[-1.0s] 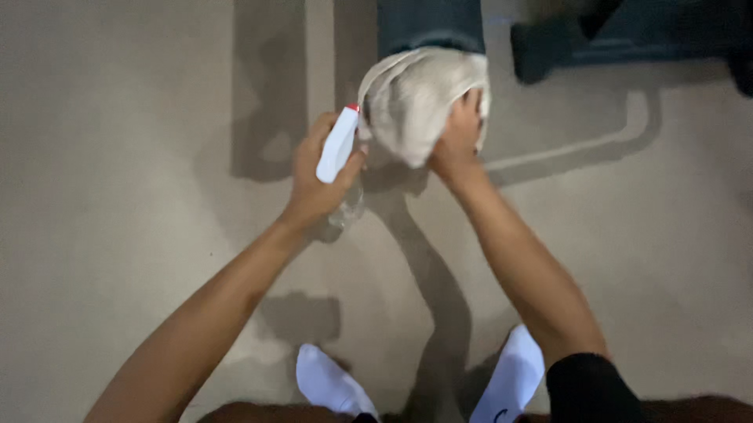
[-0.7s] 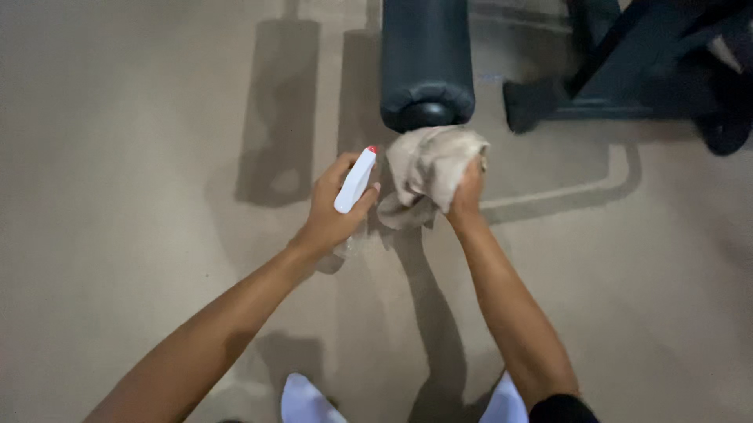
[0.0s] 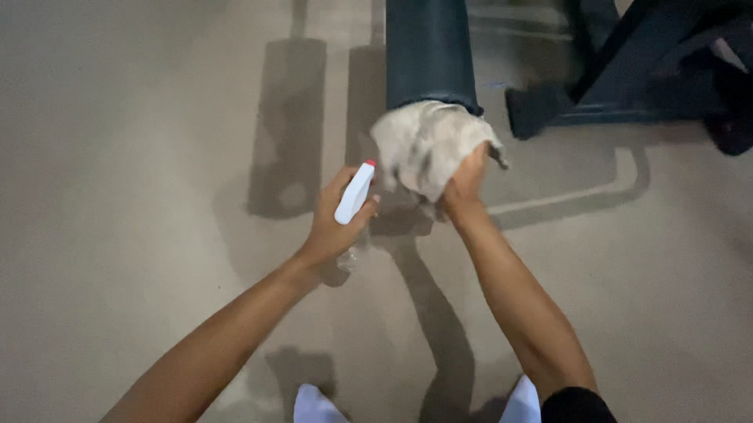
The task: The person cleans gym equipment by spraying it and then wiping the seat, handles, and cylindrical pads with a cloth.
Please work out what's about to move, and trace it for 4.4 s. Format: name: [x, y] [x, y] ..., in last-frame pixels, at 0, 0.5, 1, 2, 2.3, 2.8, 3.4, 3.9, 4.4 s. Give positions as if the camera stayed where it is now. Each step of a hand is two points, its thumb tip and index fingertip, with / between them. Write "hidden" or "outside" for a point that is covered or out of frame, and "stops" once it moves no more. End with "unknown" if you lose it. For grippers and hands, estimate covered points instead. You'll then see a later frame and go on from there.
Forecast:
clear spray bottle with white head and red nozzle: [353, 211] [360, 214] [350, 218] [353, 223] [355, 224] [357, 229] [351, 227] [355, 234] [357, 232]
beige cleaning cloth: [431, 148] [438, 151] [445, 171] [422, 172] [430, 165] [427, 177] [447, 170] [419, 163] [427, 174]
left hand: [377, 201]/[375, 179] [383, 202]/[381, 180] [374, 207]/[371, 186] [377, 211]/[374, 192] [377, 213]/[375, 190] [381, 217]/[378, 197] [373, 218]/[372, 197] [378, 222]/[375, 202] [379, 219]/[376, 200]
right hand: [428, 163]/[438, 171] [430, 153]/[437, 150] [421, 164]/[425, 156] [430, 174]/[442, 151] [415, 173]/[423, 170] [427, 171]/[438, 158] [436, 155]/[452, 172] [415, 165]/[419, 170] [447, 150]/[452, 165]

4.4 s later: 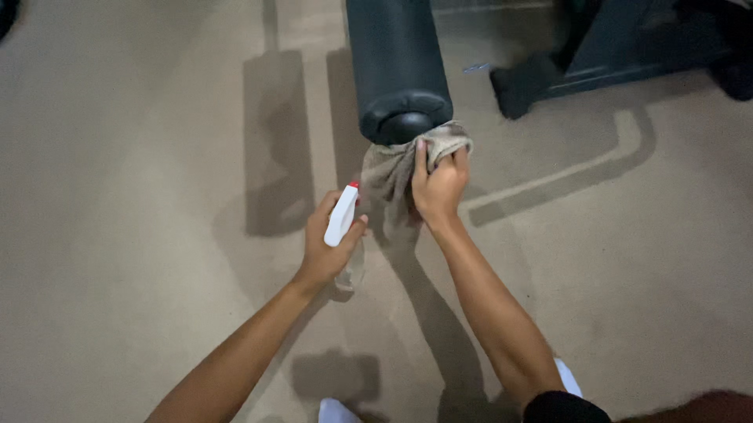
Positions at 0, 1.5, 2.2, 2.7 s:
beige cleaning cloth: [407, 165] [425, 124] [425, 113] [413, 99]
right hand: [423, 136]/[432, 151] [419, 156]/[438, 134] [426, 132]/[432, 118] [415, 125]/[425, 115]

